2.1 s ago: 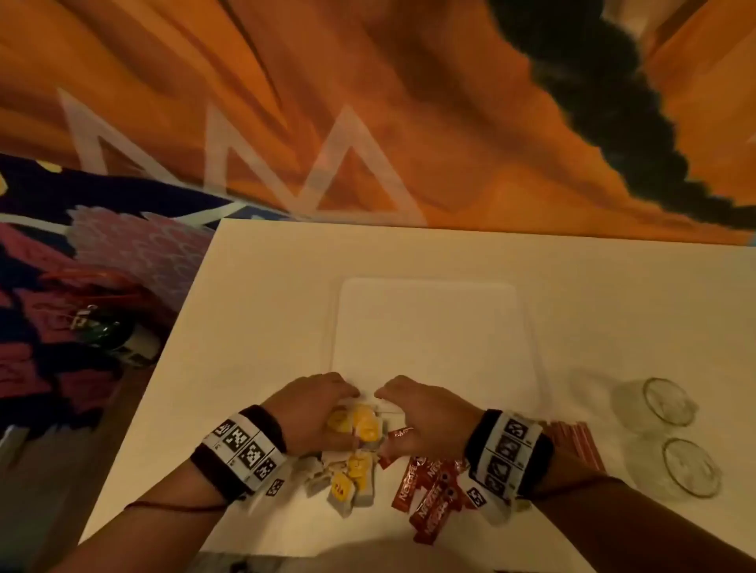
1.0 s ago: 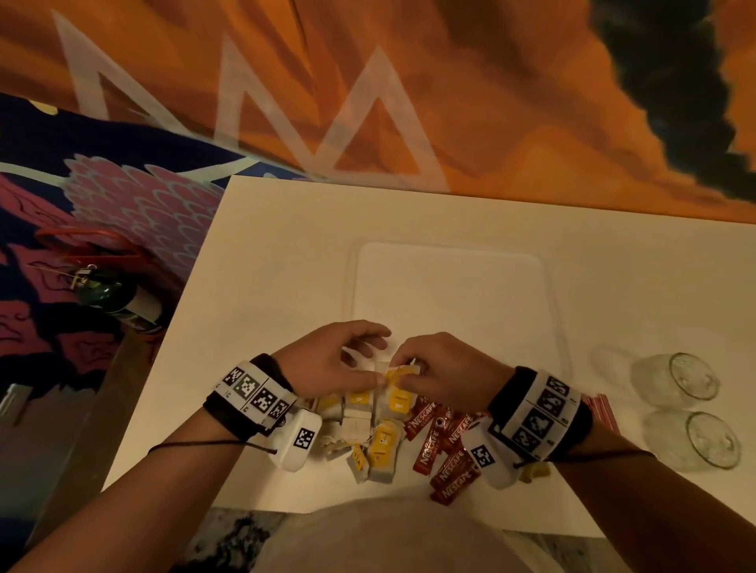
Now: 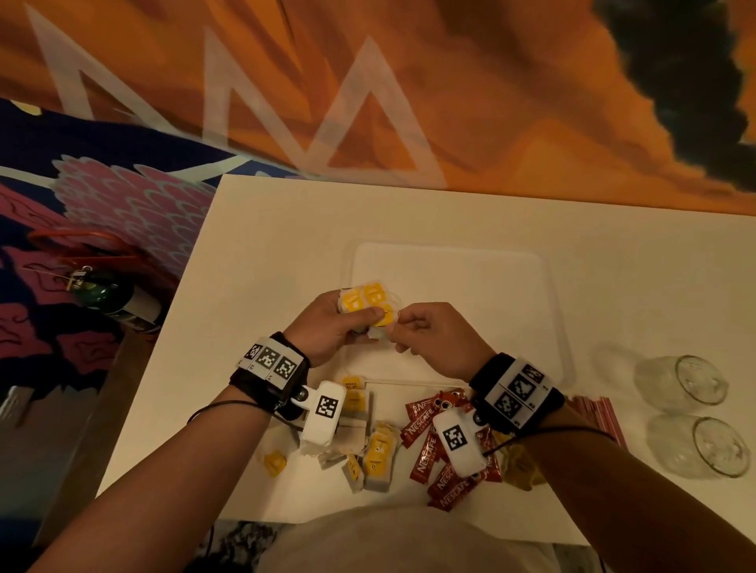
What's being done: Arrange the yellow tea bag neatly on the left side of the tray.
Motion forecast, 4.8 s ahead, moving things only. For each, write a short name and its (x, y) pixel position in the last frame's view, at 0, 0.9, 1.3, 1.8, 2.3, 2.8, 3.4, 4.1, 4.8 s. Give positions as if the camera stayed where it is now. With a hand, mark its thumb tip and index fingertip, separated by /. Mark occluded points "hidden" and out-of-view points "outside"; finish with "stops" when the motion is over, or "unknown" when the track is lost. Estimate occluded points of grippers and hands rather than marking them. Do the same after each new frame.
yellow tea bag: (385, 317) (374, 247) (365, 245) (367, 236) stops
yellow tea bag: hidden (344, 261) (346, 257) (359, 256) (390, 239) stops
yellow tea bag: hidden hidden hidden hidden hidden hidden hidden (371, 265) (388, 269)
yellow tea bag: (353, 301) (325, 266) (325, 261) (335, 258) (337, 243) (353, 244) (349, 240) (357, 263) (366, 258)
left hand: (380, 312)/(385, 310) (346, 273)/(347, 271) (346, 270)/(348, 267) (357, 267)/(358, 265) (358, 254)/(358, 254) (364, 254)/(354, 255) (358, 263)/(368, 248) (378, 282)/(386, 261) (387, 273)/(388, 267)
right hand: (389, 325)/(391, 336) (381, 256)/(388, 272) (369, 252)/(378, 261) (373, 254)/(378, 277) (396, 251)/(398, 266) (391, 255)/(399, 269) (381, 256)/(385, 252) (387, 265)/(390, 272) (393, 275)/(391, 267)

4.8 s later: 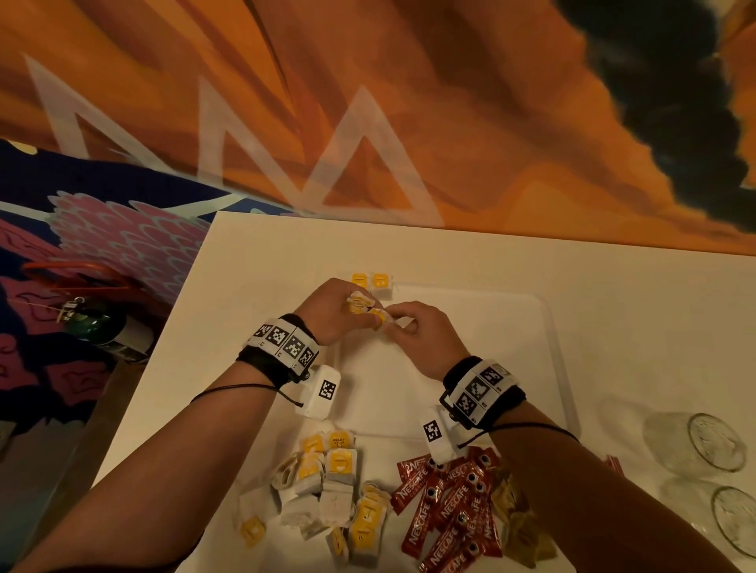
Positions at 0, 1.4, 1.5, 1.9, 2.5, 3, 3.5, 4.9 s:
yellow tea bag: (380, 315) (403, 284) stops
yellow tea bag: hidden (362, 315) (360, 314) (369, 317) (362, 305) (355, 298) stops
yellow tea bag: hidden hidden hidden hidden (325, 312) (326, 314) (336, 315) (379, 296)
yellow tea bag: (358, 304) (336, 302) (339, 303) (336, 297) (316, 299) (312, 304) (317, 309) (338, 292)
left hand: (380, 320)/(381, 313) (359, 317)/(360, 306) (362, 318)/(361, 307) (359, 306)/(361, 300) (330, 319)/(336, 299) (328, 328)/(331, 303) (342, 327)/(347, 309) (350, 310)/(355, 301)
right hand: (386, 322)/(384, 312) (377, 301)/(381, 321) (367, 314)/(371, 333) (363, 319)/(363, 317) (368, 311)/(386, 325) (358, 302)/(372, 316) (349, 313)/(351, 324) (386, 296)/(397, 297)

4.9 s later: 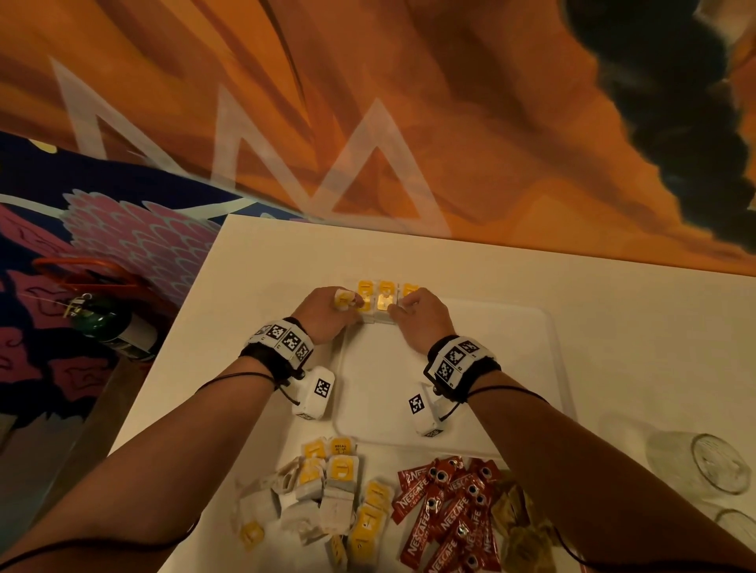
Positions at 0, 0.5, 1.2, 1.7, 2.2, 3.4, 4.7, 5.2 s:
yellow tea bag: (345, 299) (366, 317) (388, 322) (407, 310) stops
yellow tea bag: hidden hidden hidden hidden hidden hidden (376, 414) (378, 390)
left hand: (356, 316)/(361, 308) (365, 340)/(375, 304) (386, 330)/(376, 339) (373, 320)/(377, 314) (375, 326)/(378, 317) (343, 509)/(349, 478) (363, 401)/(370, 400) (374, 392)/(378, 387)
right hand: (392, 304)/(402, 305) (373, 321)/(371, 316) (397, 327)/(397, 330) (413, 313)/(420, 334) (413, 312)/(419, 314) (365, 512)/(379, 501) (380, 403)/(379, 406) (387, 377)/(379, 362)

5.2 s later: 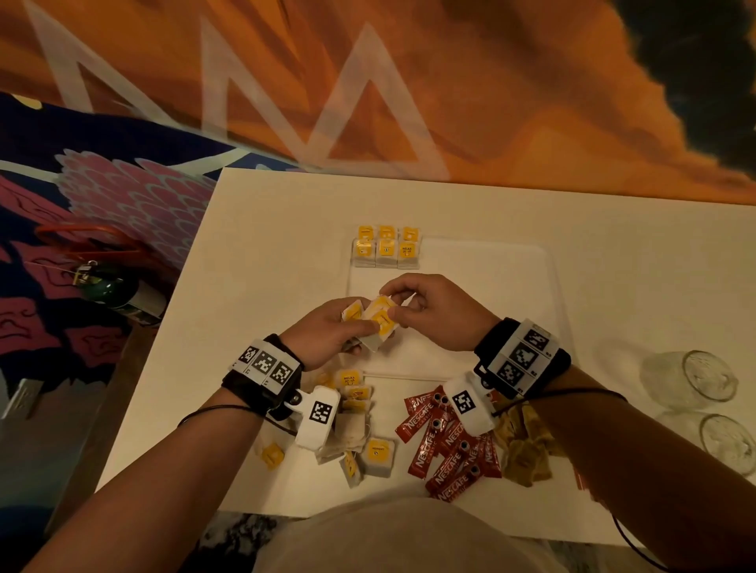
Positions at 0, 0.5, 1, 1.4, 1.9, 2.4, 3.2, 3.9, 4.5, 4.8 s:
yellow tea bag: (382, 319) (378, 296) (373, 290) (364, 269) (361, 260) stops
yellow tea bag: hidden (364, 287) (351, 282) (339, 277) (341, 281) (347, 277) (379, 261) (383, 261) stops
yellow tea bag: hidden hidden (345, 273) (329, 269) (329, 273) (331, 268) (348, 269) (348, 269) (373, 273) (380, 278)
left hand: (378, 322)/(382, 320) (374, 297)/(372, 295) (353, 288)/(354, 290) (338, 284)/(340, 281) (338, 286)/(340, 284) (341, 280)/(343, 282) (351, 275)/(361, 280) (348, 279)/(354, 284) (371, 279)/(373, 286) (378, 286)/(380, 289)
right hand: (390, 308)/(382, 295) (375, 308)/(385, 322) (379, 300)/(388, 312) (372, 276)/(381, 288) (369, 268)/(377, 278) (369, 268)/(369, 278) (388, 266)/(394, 285) (388, 267)/(412, 283) (391, 282)/(389, 292) (388, 287)/(393, 297)

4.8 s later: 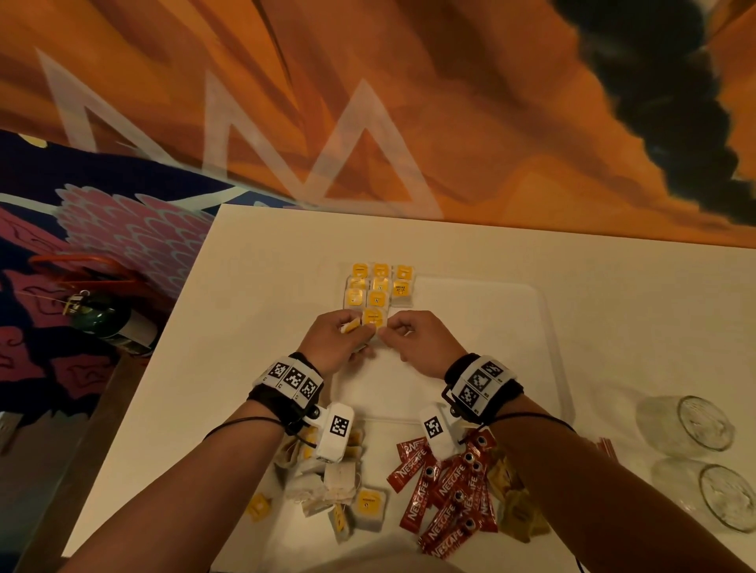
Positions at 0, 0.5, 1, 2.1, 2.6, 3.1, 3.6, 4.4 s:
yellow tea bag: (373, 319) (401, 306) (400, 300) stops
yellow tea bag: hidden hidden hidden hidden (318, 314) (304, 327) (327, 328) (378, 316)
left hand: (371, 326)/(373, 329) (369, 325)/(374, 318) (375, 322)/(376, 316) (369, 346)/(377, 306) (330, 330)/(337, 310) (313, 343)/(323, 318) (329, 351)/(345, 312) (342, 322)/(354, 313)
right hand: (381, 328)/(386, 338) (409, 310)/(418, 325) (407, 307)/(419, 320) (370, 330)/(371, 340) (369, 316)/(376, 330) (356, 319)/(369, 338) (355, 324)/(358, 331) (384, 319)/(403, 333)

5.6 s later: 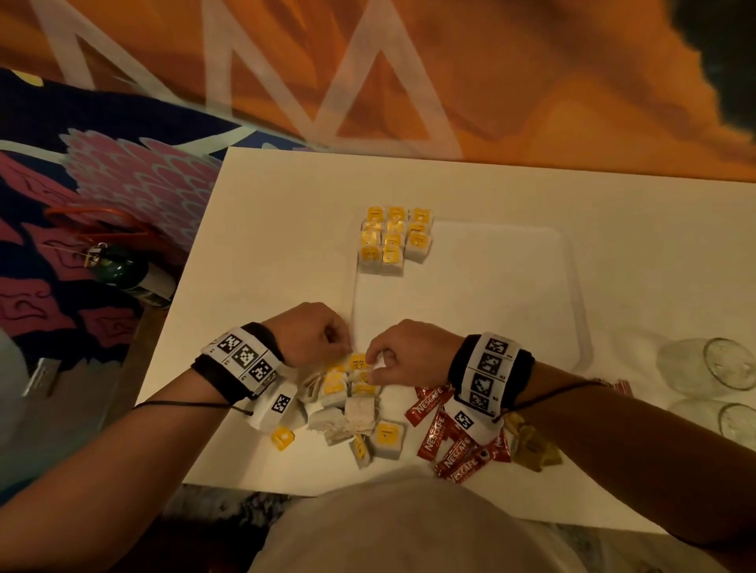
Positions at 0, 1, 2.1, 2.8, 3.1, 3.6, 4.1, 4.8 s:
yellow tea bag: hidden (379, 359) (398, 296) (399, 281) (414, 261) (415, 258) stops
yellow tea bag: (357, 362) (375, 325) (373, 293) (382, 275) (375, 265) (379, 268) stops
left hand: (349, 348)/(347, 353) (376, 329)/(361, 344) (391, 308)/(405, 293) (391, 284)/(397, 277) (376, 273)/(381, 272) (378, 276)/(386, 275) (379, 278)/(384, 278) (373, 281)/(376, 282)
right hand: (365, 375)/(368, 362) (384, 349)/(382, 343) (406, 292)/(402, 282) (407, 294)/(410, 304) (423, 274)/(429, 286) (422, 270)/(436, 284) (415, 260)/(426, 268) (384, 279)/(392, 294)

